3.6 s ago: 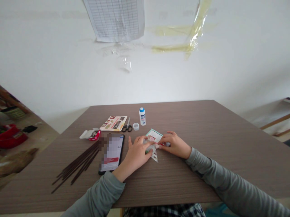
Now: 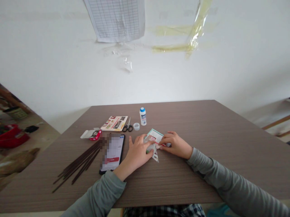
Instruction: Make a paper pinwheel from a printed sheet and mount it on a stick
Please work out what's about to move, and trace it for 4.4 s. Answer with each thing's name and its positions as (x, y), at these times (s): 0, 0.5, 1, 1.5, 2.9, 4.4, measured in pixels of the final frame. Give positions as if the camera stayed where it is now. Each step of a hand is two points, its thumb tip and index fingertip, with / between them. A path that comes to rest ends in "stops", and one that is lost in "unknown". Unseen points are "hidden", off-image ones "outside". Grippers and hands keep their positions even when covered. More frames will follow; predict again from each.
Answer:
left hand: (149, 150)/(154, 143) (149, 150)/(156, 144) (149, 150)/(154, 144) (150, 150)/(155, 144) (142, 144)/(149, 138) (151, 149)/(154, 143)

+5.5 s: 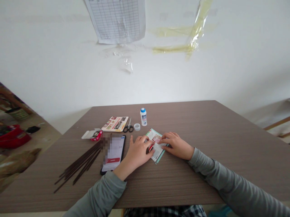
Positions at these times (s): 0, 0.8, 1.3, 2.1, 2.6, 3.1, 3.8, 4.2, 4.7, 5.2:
white glue bottle with blue top: (144, 118) (144, 118) (144, 118) (144, 118) (142, 118) (144, 116) (165, 126) (165, 126) (165, 126) (168, 124)
left hand: (152, 150)/(155, 145) (152, 151)/(154, 144) (151, 151)/(154, 145) (147, 152)/(149, 146) (146, 152)/(148, 145) (146, 153)/(148, 145) (149, 152)/(150, 146) (150, 152)/(150, 145) (149, 152)/(151, 144) (149, 152)/(151, 142)
right hand: (161, 146)/(156, 145) (163, 145)/(156, 145) (163, 145)/(156, 145) (157, 131)/(152, 129) (140, 121)/(140, 110) (140, 117)/(141, 111) (161, 128)/(163, 122) (162, 129)/(167, 120) (165, 130)/(159, 127) (170, 127)/(162, 121)

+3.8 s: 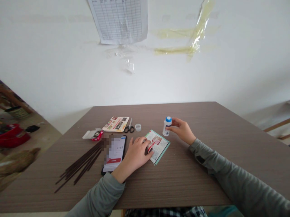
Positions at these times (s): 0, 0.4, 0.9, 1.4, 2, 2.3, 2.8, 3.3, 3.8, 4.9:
white glue bottle with blue top: (167, 127) (168, 127) (168, 126) (170, 125) (170, 124) (165, 131) (162, 134) (162, 134) (162, 134) (169, 128)
left hand: (151, 152)/(152, 146) (152, 152)/(152, 146) (151, 152)/(153, 144) (151, 152)/(153, 143) (155, 153)/(156, 145) (156, 154)/(157, 146) (157, 154)/(157, 146) (157, 154)/(157, 146) stops
right hand: (163, 129)/(165, 122) (164, 129)/(169, 121) (168, 131)/(162, 128) (172, 128)/(164, 122) (164, 130)/(165, 127) (159, 136)/(161, 135) (157, 140)/(161, 139) (157, 140)/(161, 140) (158, 140)/(161, 139) (162, 132)/(162, 130)

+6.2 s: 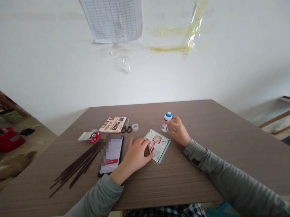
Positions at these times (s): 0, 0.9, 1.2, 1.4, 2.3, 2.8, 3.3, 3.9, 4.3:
printed paper sheet with green border: (156, 144) (155, 144) (154, 144) (153, 143) (150, 143) (151, 143) (155, 144) stops
white glue bottle with blue top: (166, 122) (166, 123) (164, 123) (160, 121) (141, 119) stops
left hand: (152, 154)/(152, 145) (149, 153)/(151, 144) (149, 152)/(151, 145) (149, 152)/(150, 145) (144, 150)/(146, 144) (146, 150)/(149, 144) (153, 154)/(153, 147) (153, 153)/(154, 146) (152, 152)/(154, 146)
right hand: (166, 125)/(161, 122) (164, 127)/(167, 120) (162, 127)/(163, 123) (158, 125)/(158, 122) (141, 124)/(139, 118) (148, 125)/(145, 118) (161, 149)/(161, 150) (160, 154)/(161, 152) (160, 156)/(160, 151)

